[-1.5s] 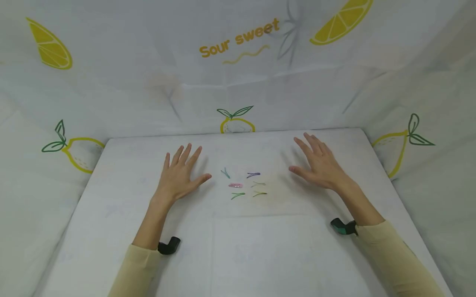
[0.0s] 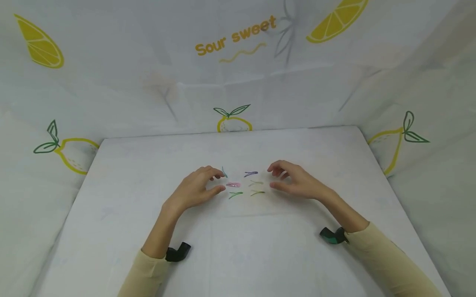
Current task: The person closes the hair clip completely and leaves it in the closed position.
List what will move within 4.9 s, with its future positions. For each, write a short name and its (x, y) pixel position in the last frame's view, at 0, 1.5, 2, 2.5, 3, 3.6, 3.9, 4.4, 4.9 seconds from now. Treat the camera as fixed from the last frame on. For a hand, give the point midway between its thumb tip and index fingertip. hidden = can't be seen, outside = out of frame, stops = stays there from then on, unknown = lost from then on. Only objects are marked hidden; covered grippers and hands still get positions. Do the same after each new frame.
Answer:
left hand: (229, 184) (246, 192) (252, 196) (255, 195) (257, 194) stops
right hand: (276, 179) (270, 190) stops

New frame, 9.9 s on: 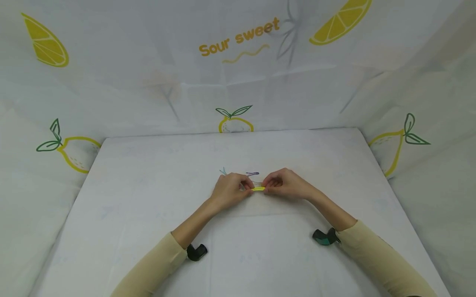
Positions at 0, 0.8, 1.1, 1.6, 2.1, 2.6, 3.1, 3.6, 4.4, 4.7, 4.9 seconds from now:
left hand: (258, 191) (258, 194) (258, 194) (258, 194) (258, 193) (256, 191) (249, 188) (244, 191) (237, 195) stops

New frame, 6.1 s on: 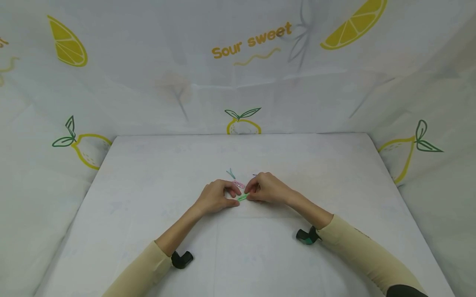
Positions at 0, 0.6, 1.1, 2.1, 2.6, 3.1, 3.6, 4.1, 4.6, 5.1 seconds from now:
green snap hair clip: (242, 197) (242, 198) (241, 196) (243, 185) (243, 183) stops
left hand: (245, 201) (246, 202) (246, 201) (246, 189) (246, 189) (246, 189) (244, 186) stops
right hand: (253, 198) (253, 199) (254, 198) (253, 188) stops

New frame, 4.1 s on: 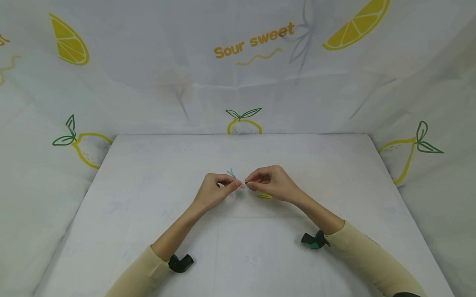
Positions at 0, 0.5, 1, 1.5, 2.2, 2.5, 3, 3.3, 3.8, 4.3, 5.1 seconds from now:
green snap hair clip: (245, 182) (245, 182) (247, 182) (246, 185) (244, 187) (243, 188) (243, 190) (242, 192) (242, 191) (242, 194) (242, 196)
left hand: (245, 185) (246, 185) (245, 186) (245, 187) (244, 189) (243, 189) (241, 194) stops
right hand: (253, 186) (253, 185) (254, 185) (254, 187) (254, 190) (254, 190) (253, 193) stops

